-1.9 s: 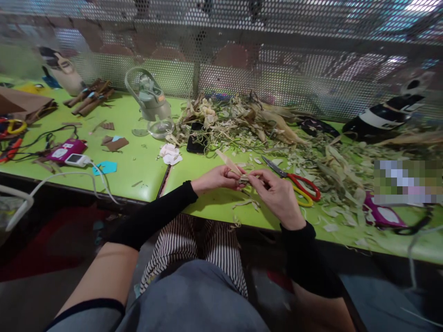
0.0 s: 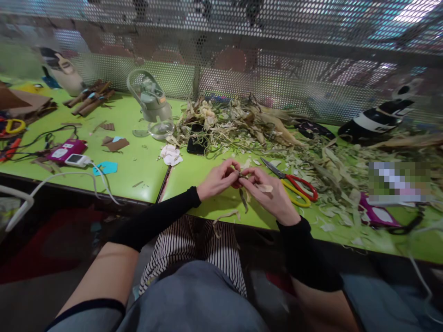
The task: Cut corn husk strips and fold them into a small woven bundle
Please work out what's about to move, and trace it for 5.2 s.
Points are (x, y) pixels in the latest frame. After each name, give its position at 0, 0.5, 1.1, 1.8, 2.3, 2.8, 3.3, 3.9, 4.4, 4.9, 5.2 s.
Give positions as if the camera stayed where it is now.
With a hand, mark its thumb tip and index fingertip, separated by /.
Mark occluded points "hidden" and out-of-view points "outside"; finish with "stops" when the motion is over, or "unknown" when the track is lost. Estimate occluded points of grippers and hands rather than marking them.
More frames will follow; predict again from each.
folded corn husk strip bundle: (242, 178) (242, 174) (244, 176) (242, 175) (243, 176) (245, 178) (246, 184) (243, 179) (243, 179) (245, 181) (240, 169)
left hand: (244, 171)/(238, 171) (247, 171)/(240, 173) (245, 173)/(239, 174) (244, 170)/(239, 170) (244, 171)/(238, 170) (245, 178)/(240, 174) (250, 181)/(245, 180) (247, 175)/(241, 175) (244, 178)/(242, 175) (245, 180)/(242, 179) (243, 167)/(238, 166)
right hand: (239, 179)/(240, 176) (247, 169)/(241, 173) (243, 171)/(239, 159) (243, 171)/(243, 174) (246, 174)/(247, 180) (248, 175)/(250, 183) (246, 182)/(250, 190) (245, 175)/(247, 181) (243, 174)/(247, 183) (243, 180)/(245, 186) (239, 167)/(242, 167)

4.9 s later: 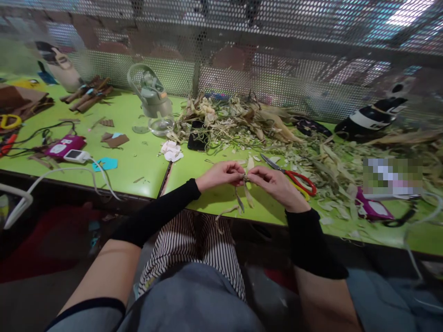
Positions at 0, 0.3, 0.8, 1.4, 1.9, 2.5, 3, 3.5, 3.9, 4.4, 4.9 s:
folded corn husk strip bundle: (246, 176) (241, 165) (240, 169) (242, 171) (241, 169) (241, 171) (244, 166) (244, 164) (248, 164) (246, 167) (247, 173)
left hand: (246, 175)/(243, 175) (244, 162)/(239, 162) (239, 165)/(237, 165) (240, 171)/(238, 169) (240, 168)/(238, 167) (241, 172)/(238, 169) (243, 165)/(237, 165) (243, 162)/(239, 163) (236, 166)/(246, 162) (243, 168)/(242, 172) (246, 179)/(250, 175)
right hand: (244, 175)/(246, 181) (241, 162)/(243, 162) (241, 167)/(239, 170) (240, 167)/(241, 173) (239, 164)/(243, 168) (241, 169)/(244, 171) (244, 163)/(243, 164) (238, 166)/(239, 158) (247, 161)/(244, 158) (249, 158)/(239, 163) (260, 154)/(247, 156)

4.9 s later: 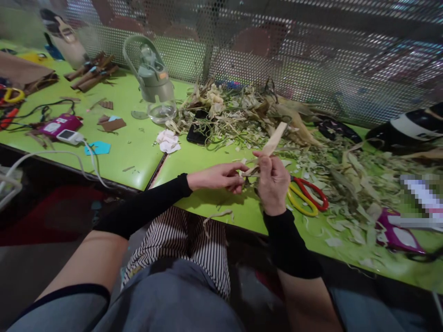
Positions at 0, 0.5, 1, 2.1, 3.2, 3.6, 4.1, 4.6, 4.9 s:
folded corn husk strip bundle: (248, 174) (250, 174) (245, 161) (244, 167) (237, 163) (240, 179) (236, 201) (244, 196) (247, 194)
left hand: (246, 181)/(252, 177) (256, 181)/(251, 179) (250, 164)/(247, 166) (245, 157)/(244, 177) (240, 154)/(250, 154) (244, 173)/(243, 188) (241, 206)/(235, 207) (240, 197)/(243, 193) (249, 198)/(248, 194)
right hand: (266, 155)/(252, 155) (272, 153)/(258, 156) (257, 158)/(256, 162) (263, 155)/(259, 157) (235, 170)/(249, 149) (240, 183)/(239, 180) (238, 212)/(236, 215) (253, 205)/(260, 208) (234, 207)/(238, 219)

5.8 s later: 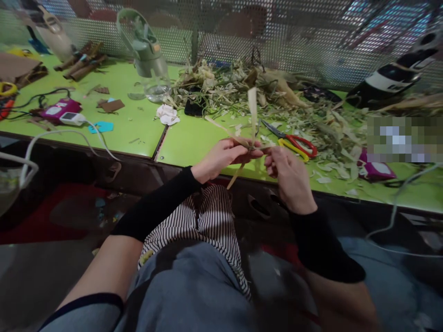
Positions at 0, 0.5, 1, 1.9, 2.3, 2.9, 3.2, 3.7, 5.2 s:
folded corn husk strip bundle: (253, 146) (251, 148) (257, 159) (254, 165) (258, 169) (256, 171) (250, 176) (245, 164) (242, 170)
left hand: (250, 147)/(261, 146) (253, 151)/(256, 152) (255, 161)/(258, 165) (259, 170)/(261, 174) (261, 177)/(263, 181) (253, 178)/(251, 183) (249, 182)/(247, 188) (248, 165)/(248, 170) (246, 171)/(246, 178)
right hand: (269, 145)/(264, 161) (260, 144)/(258, 154) (253, 142)/(256, 157) (244, 150)/(247, 158) (246, 151)/(251, 158) (244, 150)/(248, 157) (233, 155)/(238, 163) (249, 162)/(253, 166) (240, 187)/(247, 203)

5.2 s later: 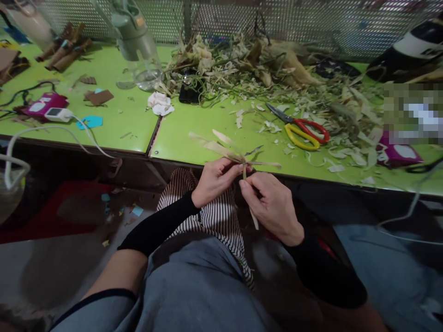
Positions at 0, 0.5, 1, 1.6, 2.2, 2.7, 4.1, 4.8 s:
folded corn husk strip bundle: (244, 161) (248, 155) (246, 147) (250, 149) (250, 118) (253, 131) (260, 127) (261, 128)
left hand: (248, 162)/(248, 170) (252, 154)/(250, 155) (249, 146)/(249, 142) (257, 152)/(257, 154) (249, 120)/(250, 115) (253, 136)/(249, 130) (255, 140)/(254, 133) (259, 133)/(257, 133)
right hand: (241, 181)/(249, 197) (249, 161)/(245, 166) (242, 160)/(234, 156) (255, 146)/(253, 148) (254, 120)/(257, 127) (261, 139)/(254, 140) (261, 115)/(248, 132) (258, 131)/(255, 131)

